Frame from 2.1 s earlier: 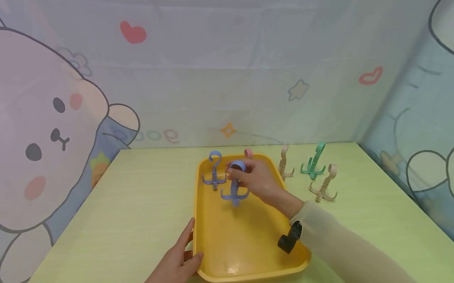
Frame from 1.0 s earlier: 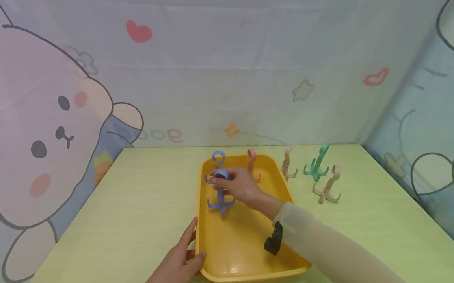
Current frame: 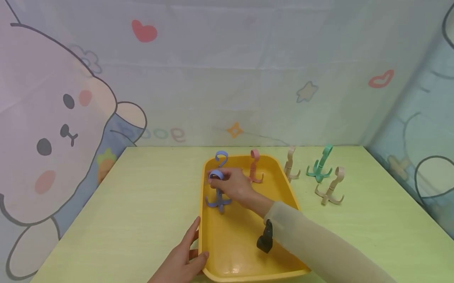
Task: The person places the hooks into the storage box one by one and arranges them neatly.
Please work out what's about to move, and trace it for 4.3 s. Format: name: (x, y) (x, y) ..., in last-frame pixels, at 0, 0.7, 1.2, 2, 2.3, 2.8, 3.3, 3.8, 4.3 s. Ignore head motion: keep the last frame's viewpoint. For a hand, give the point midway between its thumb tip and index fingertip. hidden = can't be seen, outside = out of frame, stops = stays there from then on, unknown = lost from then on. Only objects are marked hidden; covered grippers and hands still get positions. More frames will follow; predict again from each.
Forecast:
right hand: (208, 177) (218, 172) (243, 165) (281, 164) (291, 166) (307, 172) (323, 179) (332, 184) (333, 178)

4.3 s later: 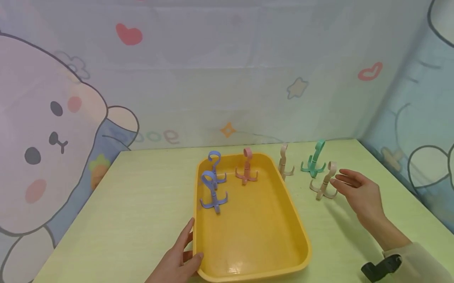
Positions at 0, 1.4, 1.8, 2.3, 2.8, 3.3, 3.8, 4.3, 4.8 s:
beige plastic hook: (326, 182) (323, 182) (320, 183) (320, 181) (315, 179) (308, 177) (299, 176) (286, 177) (272, 176)
right hand: (326, 173) (315, 167) (312, 166) (313, 163) (306, 162) (301, 159) (292, 159) (279, 160) (268, 167)

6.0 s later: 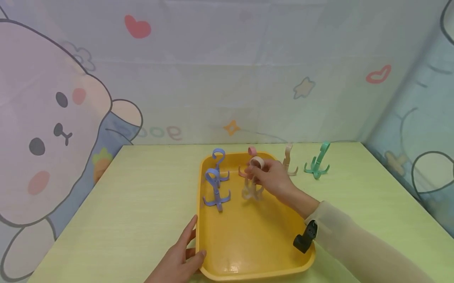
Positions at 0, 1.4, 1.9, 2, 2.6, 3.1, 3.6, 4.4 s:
right hand: (244, 167) (246, 168) (253, 152) (257, 149) (271, 144) (280, 145) (285, 146) (287, 151)

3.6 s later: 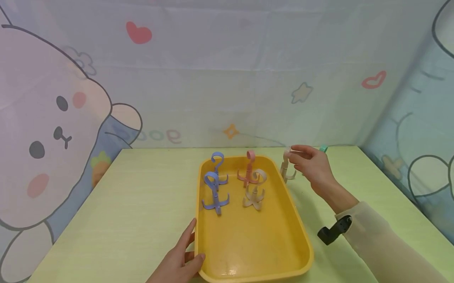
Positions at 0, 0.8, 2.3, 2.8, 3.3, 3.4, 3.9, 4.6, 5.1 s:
beige plastic hook: (285, 165) (285, 165) (285, 165) (284, 165) (286, 165) (286, 165) (289, 164) (295, 163) (295, 162)

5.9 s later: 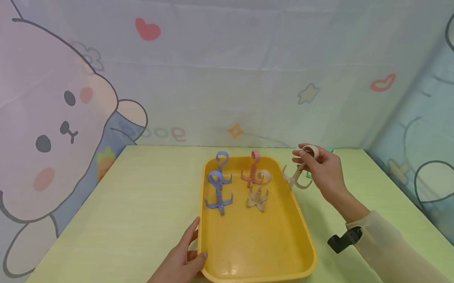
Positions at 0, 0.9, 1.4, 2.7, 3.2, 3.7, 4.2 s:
beige plastic hook: (299, 169) (292, 182) (284, 189) (253, 198) (240, 198) (229, 203) (224, 208)
right hand: (291, 149) (284, 160) (275, 166) (243, 176) (229, 177) (218, 183) (211, 189)

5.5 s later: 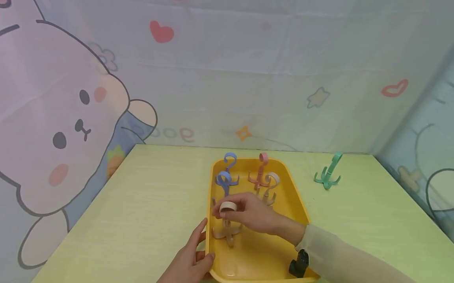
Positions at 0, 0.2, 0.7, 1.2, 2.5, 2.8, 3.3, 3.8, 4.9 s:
right hand: (215, 208) (214, 210) (217, 204) (230, 190) (274, 172) (281, 170) (298, 165) (313, 161) (328, 160)

